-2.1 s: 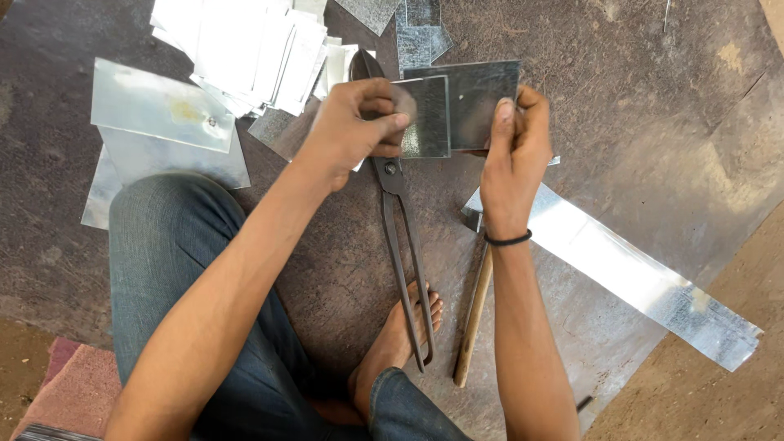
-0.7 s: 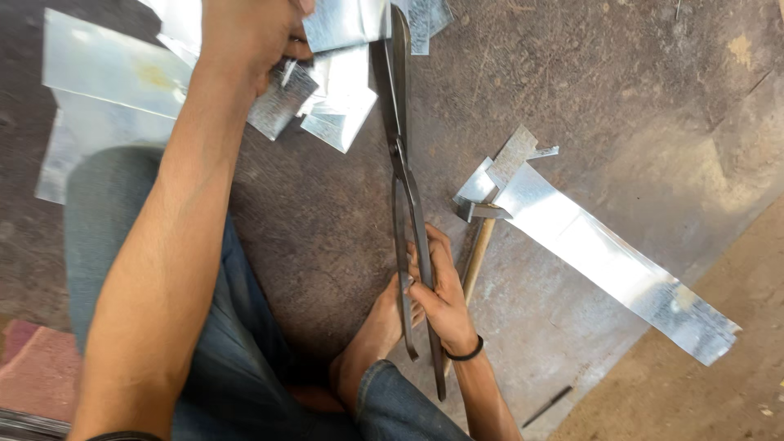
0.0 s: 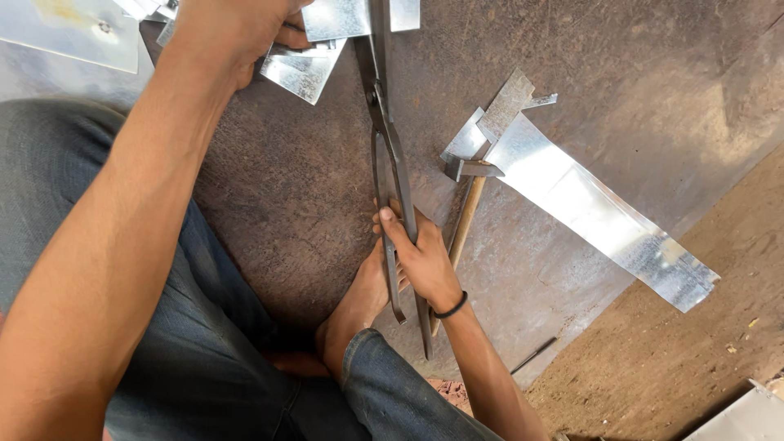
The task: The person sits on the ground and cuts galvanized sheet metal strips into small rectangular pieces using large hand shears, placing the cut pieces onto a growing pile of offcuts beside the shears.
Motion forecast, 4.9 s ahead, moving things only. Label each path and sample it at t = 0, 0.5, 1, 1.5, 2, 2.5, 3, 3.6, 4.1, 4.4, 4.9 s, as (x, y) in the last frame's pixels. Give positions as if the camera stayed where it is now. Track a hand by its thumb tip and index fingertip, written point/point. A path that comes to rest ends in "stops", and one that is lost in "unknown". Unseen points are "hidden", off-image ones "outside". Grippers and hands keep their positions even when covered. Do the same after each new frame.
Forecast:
large iron hand shears: (385, 132) (370, 142) (354, 141) (354, 141) (354, 141) (354, 141) (354, 141) (362, 173) (376, 159) (377, 178) (387, 142)
long galvanized metal strip: (600, 211) (600, 211) (600, 211) (625, 233) (636, 184) (591, 143) (559, 124) (574, 123) (616, 50) (608, 10) (603, 33)
small rectangular metal template: (336, 17) outside outside outside outside (252, 138) (303, 137) (312, 126) outside outside outside
short galvanized metal piece: (394, 15) outside stops
left hand: outside/(316, 4) outside outside outside outside (239, 146)/(233, 117) (284, 142)/(282, 108) (288, 126)/(287, 105) outside outside (325, 4)/outside
right hand: (384, 212)/(383, 202) (366, 202)/(381, 208) (497, 180)/(553, 127) (526, 158)/(556, 148) (420, 105)/(425, 149) (319, 97)/(328, 80) (315, 187)/(314, 140) (344, 221)/(371, 187) (387, 262)/(382, 237) (392, 310)/(381, 255) (384, 279)/(381, 228)

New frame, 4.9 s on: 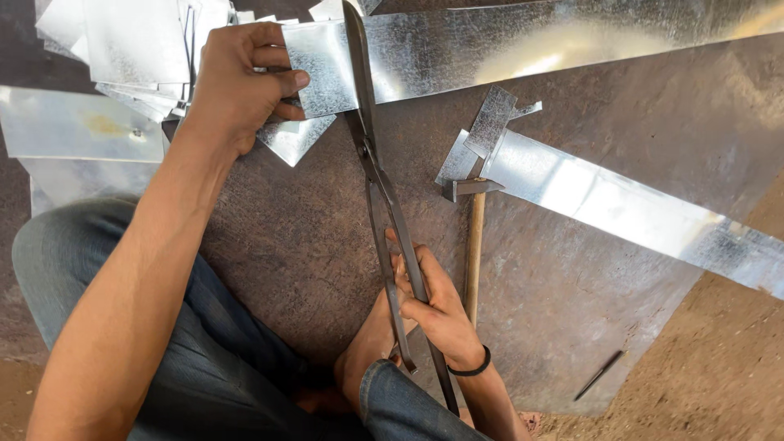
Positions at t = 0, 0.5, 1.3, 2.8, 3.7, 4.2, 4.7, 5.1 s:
large iron hand shears: (376, 178) (372, 174) (351, 190) (351, 190) (377, 206) (375, 179) (372, 175) (357, 182)
long galvanized metal strip: (551, 39) (521, 52) (579, 22) (515, 75) outside (503, 34) (436, 74) (470, 52)
small rectangular metal template: (318, 67) (317, 73) (110, 35) (291, 162) outside (311, 71) (319, 94) (220, 63)
left hand: (303, 76)/(301, 40) (302, 77)/(301, 50) (87, 60)/(37, 8) (279, 170)/(281, 146) outside (293, 70)/(288, 45) (292, 83)/(285, 90) (174, 45)/(176, 32)
right hand: (399, 306)/(389, 257) (380, 264)/(385, 265) (389, 158)/(407, 114) (313, 205)/(315, 178) (412, 317)/(405, 288) (409, 291)/(395, 235) (380, 239)/(382, 245) (364, 245)/(384, 231)

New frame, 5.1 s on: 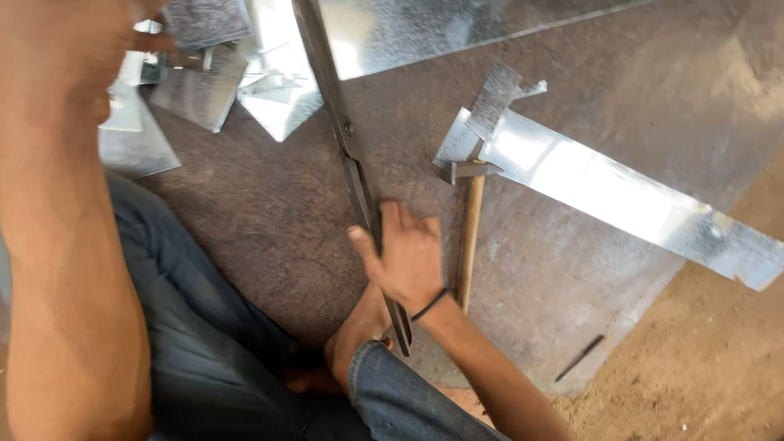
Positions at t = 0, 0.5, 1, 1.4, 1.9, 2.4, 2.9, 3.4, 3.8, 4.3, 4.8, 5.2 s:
large iron hand shears: (353, 159) (352, 158) (352, 158) (351, 158) (375, 186) (368, 157) (356, 162) (341, 156) (341, 156) (341, 156) (352, 151) (365, 160)
long galvanized metal strip: (478, 22) outside (501, 32) (526, 31) outside (504, 5) (386, 57) outside outside (523, 5) outside outside
small rectangular metal template: (206, 20) outside (265, 122) (293, 111) outside (300, 42) (299, 62) outside outside (260, 105) (271, 65) outside
left hand: outside outside (249, 131)/(247, 102) (279, 122)/(279, 100) outside (278, 40)/(275, 13) (268, 47)/(265, 55) outside (115, 6)/outside (241, 111)/(237, 94) (253, 69)/(243, 40) outside
right hand: (359, 225)/(380, 211) (391, 57)/outside (349, 85)/(351, 60) (359, 252)/(383, 222) (417, 318)/(405, 278) (399, 279)/(398, 258) (369, 232)/(378, 240) (401, 109)/(416, 60) (378, 9)/outside (347, 155)/(366, 128) (361, 214)/(368, 191) (391, 253)/(383, 220)

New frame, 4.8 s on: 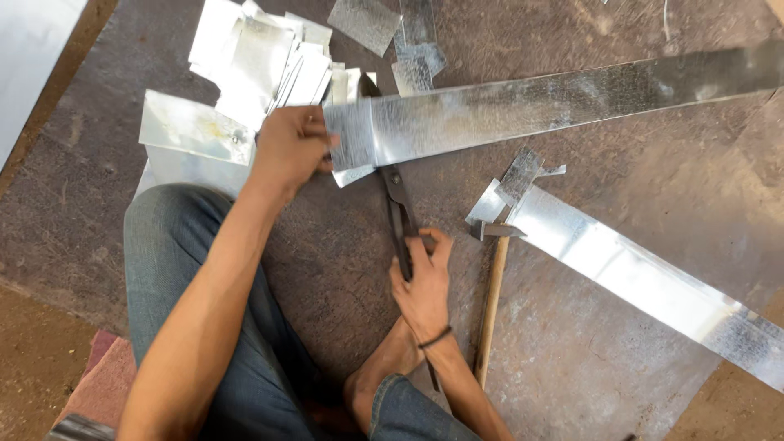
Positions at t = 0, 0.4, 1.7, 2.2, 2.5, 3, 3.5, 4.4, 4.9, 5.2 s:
large iron hand shears: (399, 206) (410, 214) (401, 202) (395, 204) (395, 204) (395, 204) (416, 224) (411, 196) (412, 192) (411, 186)
long galvanized metal strip: (570, 100) (588, 59) (445, 123) (563, 98) (534, 108) (541, 110) (550, 58) (540, 81) (529, 87) (518, 92)
small rectangular metal template: (349, 135) (354, 75) hidden hidden (301, 120) (346, 166) (341, 70) (366, 102) (373, 105) (374, 109)
left hand: (336, 136)/(332, 116) (338, 76)/(338, 69) unknown
right hand: (399, 261)/(408, 242) (422, 298)/(418, 267) (394, 242)/(411, 261) (438, 124)/(451, 78) (403, 99)/(422, 78) (394, 258)/(421, 234) (433, 324)/(427, 295) (429, 304)/(425, 274) (432, 296)/(429, 271) (427, 288)/(427, 255)

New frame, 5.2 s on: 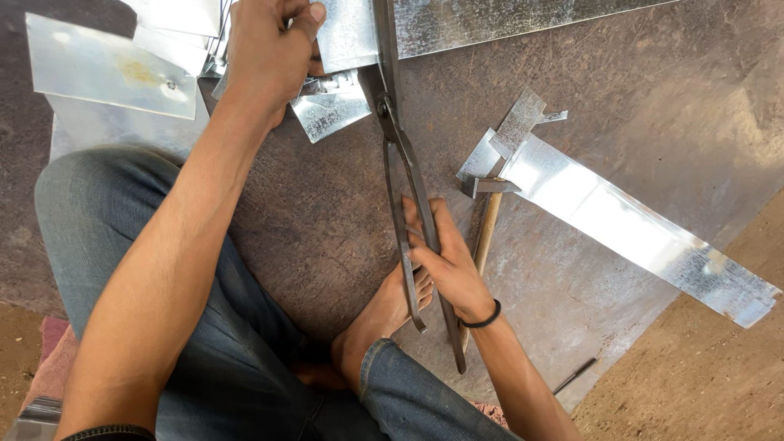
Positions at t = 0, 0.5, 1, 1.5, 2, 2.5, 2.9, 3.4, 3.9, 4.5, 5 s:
large iron hand shears: (394, 135) (382, 138) (371, 145) (371, 145) (371, 145) (388, 157) (395, 167) (396, 146) (394, 138) (367, 129) (366, 133)
long galvanized metal strip: (527, 15) (445, 43) outside outside (549, 30) outside outside outside outside outside outside
small rectangular metal template: (347, 34) (339, 48) outside outside (304, 118) (295, 11) (328, 18) (342, 13) (344, 10) outside outside
left hand: (319, 8)/(316, 32) (317, 14)/(320, 15) outside outside (284, 122)/(282, 105) (269, 11)/outside (304, 9)/(310, 1) outside/(325, 1) outside outside outside
right hand: (413, 250)/(413, 213) (391, 212)/(394, 232) (416, 90)/(437, 21) (400, 42)/outside (375, 173)/(390, 143) (400, 262)/(407, 228) (423, 294)/(414, 258) (422, 279)/(419, 252) (407, 241)/(405, 219) (373, 227)/(397, 218) (422, 79)/outside

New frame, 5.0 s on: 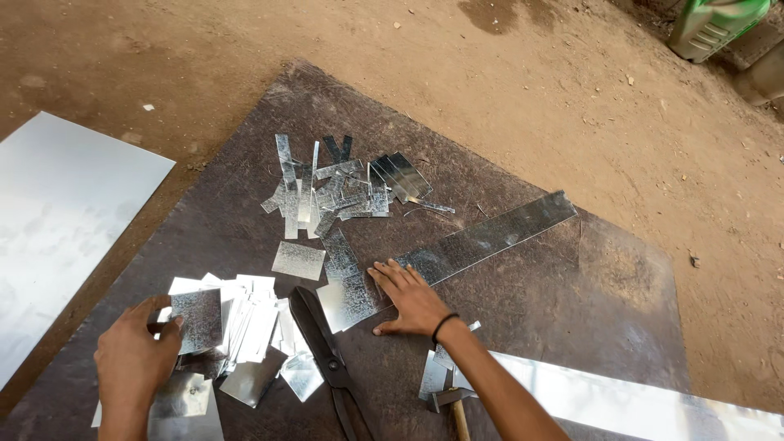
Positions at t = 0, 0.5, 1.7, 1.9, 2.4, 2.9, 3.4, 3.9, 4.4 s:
large iron hand shears: (339, 386) (339, 386) (350, 415) (349, 413) (365, 414) outside (365, 402) (365, 402) (358, 405)
long galvanized metal strip: (459, 250) (464, 285) (447, 323) (448, 325) (435, 310) (432, 288) (434, 290) (434, 290) (444, 293)
small rectangular metal template: (196, 320) (219, 303) (298, 397) (300, 398) (290, 352) (302, 332) (315, 333) stops
left hand: (179, 323)/(167, 302) (201, 308)/(187, 294) (284, 400)/(284, 390) (287, 401)/(286, 397) (273, 356)/(266, 337) (288, 332)/(286, 323) (300, 334)/(293, 320) (303, 336)/(296, 319) (295, 336)/(294, 327)
right hand: (372, 334)/(373, 269) (361, 329)/(378, 304) outside outside outside outside outside outside outside

